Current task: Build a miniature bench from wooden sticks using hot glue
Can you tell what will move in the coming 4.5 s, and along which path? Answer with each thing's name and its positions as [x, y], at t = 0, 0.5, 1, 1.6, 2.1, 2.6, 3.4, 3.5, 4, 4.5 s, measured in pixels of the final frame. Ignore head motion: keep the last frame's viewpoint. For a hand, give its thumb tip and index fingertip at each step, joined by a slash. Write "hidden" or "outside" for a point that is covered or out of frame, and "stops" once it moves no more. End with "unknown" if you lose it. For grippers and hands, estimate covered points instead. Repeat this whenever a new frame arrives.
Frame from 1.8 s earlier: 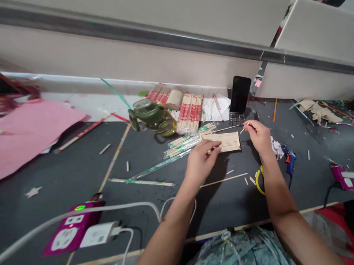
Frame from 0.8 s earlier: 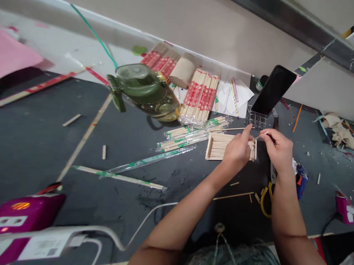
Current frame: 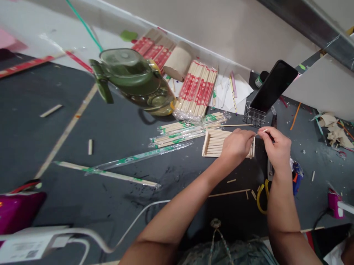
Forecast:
short wooden stick: [257, 134] [258, 134] [258, 133] [259, 132] [258, 131] [258, 131] [257, 130] [253, 134] [250, 164] [271, 175]
orange pipe cleaner: [295, 116] [295, 116] [295, 116] [295, 116] [295, 116] [295, 116] [295, 116] [295, 116] [300, 123] [319, 171]
left hand: [252, 139]/[256, 138] [252, 136]/[257, 137] [252, 135]/[258, 136] [255, 135]/[259, 137] [255, 135]/[258, 136] [256, 135]/[259, 137] [260, 137]/[258, 136] [258, 144]/[255, 144] [258, 171]/[250, 167] [280, 187]/[268, 176]
right hand: [262, 132]/[257, 133] [261, 133]/[257, 135] [261, 132]/[257, 134] [261, 131]/[257, 133] [262, 131]/[258, 132] [262, 130]/[257, 131] [313, 122]/[306, 121] [306, 120]/[302, 121] [291, 128]/[294, 130] [290, 184]/[286, 177]

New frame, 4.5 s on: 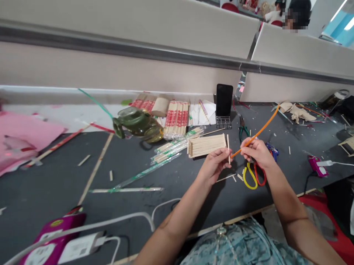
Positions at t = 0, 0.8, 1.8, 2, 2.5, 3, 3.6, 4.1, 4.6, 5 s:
short wooden stick: [228, 149] [234, 152] [233, 174] [231, 173] [231, 175] [230, 174] [227, 152] [217, 164] [205, 162] [202, 166]
orange pipe cleaner: [258, 134] [241, 124] [249, 135] [248, 135] [248, 144] [248, 145] [240, 142] [231, 158] [226, 161] [223, 163]
left hand: [232, 152]/[231, 152] [237, 162]/[233, 160] [236, 168]/[234, 164] [234, 169]/[232, 166] [231, 174]/[232, 170] [227, 173]/[231, 172] [227, 166]/[225, 164] [219, 174]/[217, 176] [213, 174]/[212, 173] [211, 179]/[206, 180]
right hand: [239, 148]/[242, 148] [231, 155]/[233, 149] [249, 139]/[251, 128] [250, 143]/[247, 137] [244, 149]/[239, 151] [244, 148]/[241, 152] [243, 144]/[238, 146] [234, 159]/[230, 161] [229, 162]/[226, 161] [227, 164]/[218, 160]

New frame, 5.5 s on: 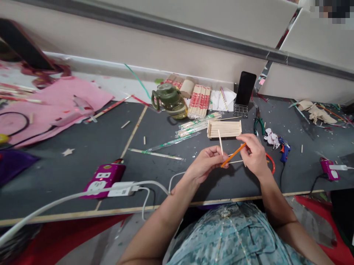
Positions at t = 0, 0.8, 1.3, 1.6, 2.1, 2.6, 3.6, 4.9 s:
short wooden stick: [221, 144] [233, 149] [229, 141] [228, 139] [229, 131] [230, 130] hidden [206, 137]
orange pipe cleaner: [244, 145] [251, 147] [250, 148] [250, 146] [252, 160] [237, 136] [238, 127] [229, 119]
left hand: [231, 158]/[223, 158] [243, 163]/[233, 162] [239, 156]/[233, 157] [239, 153]/[233, 154] [242, 140]/[239, 141] [243, 142]/[239, 139] [239, 139]/[235, 141] [224, 130]/[221, 136]
right hand: [246, 147]/[235, 140] [251, 145]/[244, 137] [251, 150]/[245, 148] [252, 148]/[247, 146] [252, 134]/[252, 137] [243, 137]/[243, 139] [248, 143]/[249, 147] [231, 145]/[231, 141]

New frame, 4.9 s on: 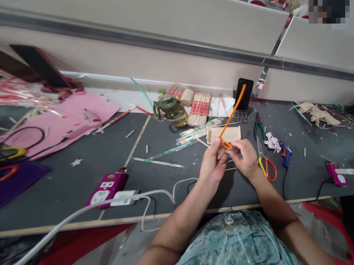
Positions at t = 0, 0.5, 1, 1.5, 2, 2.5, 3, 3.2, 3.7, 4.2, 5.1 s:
short wooden stick: [205, 144] [204, 145] [202, 146] [220, 145] [221, 143] [222, 148] [225, 153] [227, 155] [223, 147] [229, 151] [232, 148]
orange pipe cleaner: [226, 126] [227, 124] [227, 124] [245, 126] [251, 181] [223, 185] [221, 179] [219, 181] [234, 181] [234, 183] [229, 175]
left hand: [222, 137]/[219, 143] [224, 137]/[220, 147] [223, 137]/[218, 147] [236, 143]/[233, 150] [230, 149]/[234, 153] [226, 157]/[226, 161] [230, 159]/[231, 163] [231, 160]/[232, 165] [230, 154]/[233, 157] [232, 156]/[229, 165] [237, 153]/[237, 158]
right hand: [229, 152]/[230, 147] [232, 151]/[230, 147] [232, 153]/[227, 148] [241, 154]/[234, 149] [244, 167]/[242, 165] [229, 152]/[231, 152] [235, 152]/[233, 145] [237, 156]/[230, 145] [235, 154]/[231, 151] [238, 152]/[234, 149] [239, 145]/[240, 145]

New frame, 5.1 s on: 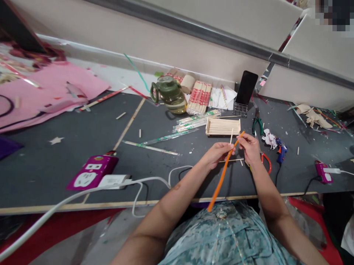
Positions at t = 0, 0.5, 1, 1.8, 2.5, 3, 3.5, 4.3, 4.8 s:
short wooden stick: [231, 141] [232, 143] [232, 145] [233, 157] [228, 168] [230, 162] [231, 152] [230, 155] [232, 155]
orange pipe cleaner: [226, 166] [213, 141] [216, 154] [259, 147] [249, 149] [245, 142] [237, 128] [223, 137] [218, 141]
left hand: [236, 145]/[234, 150] [237, 146]/[233, 149] [236, 153]/[236, 153] [235, 154]/[234, 153] [233, 155]/[230, 154] [230, 149]/[226, 152] [226, 143]/[222, 147] [229, 155]/[225, 156] [233, 158]/[229, 159]
right hand: [238, 138]/[238, 138] [232, 142]/[235, 144] [234, 143]/[235, 146] [231, 151]/[235, 154] [227, 162]/[230, 164] [230, 159]/[231, 161] [232, 152]/[232, 150] [231, 154]/[233, 157] [237, 152]/[236, 152]

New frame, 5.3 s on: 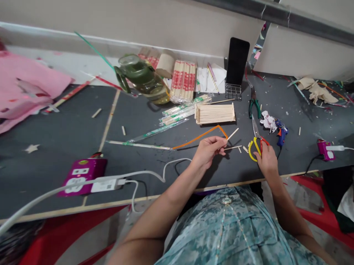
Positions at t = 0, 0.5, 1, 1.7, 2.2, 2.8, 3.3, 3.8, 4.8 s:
short wooden stick: [231, 135] [234, 135] [237, 135] [238, 139] stops
scissors with yellow and red handles: [257, 139] [263, 146] [253, 166] [245, 162] [244, 160] [243, 157] [242, 157] [241, 156] hidden
right hand: [257, 151]/[260, 142] [264, 161]/[265, 147] [248, 175]/[246, 165] [241, 167]/[238, 163] [241, 165]/[238, 160] [240, 164]/[238, 158] stops

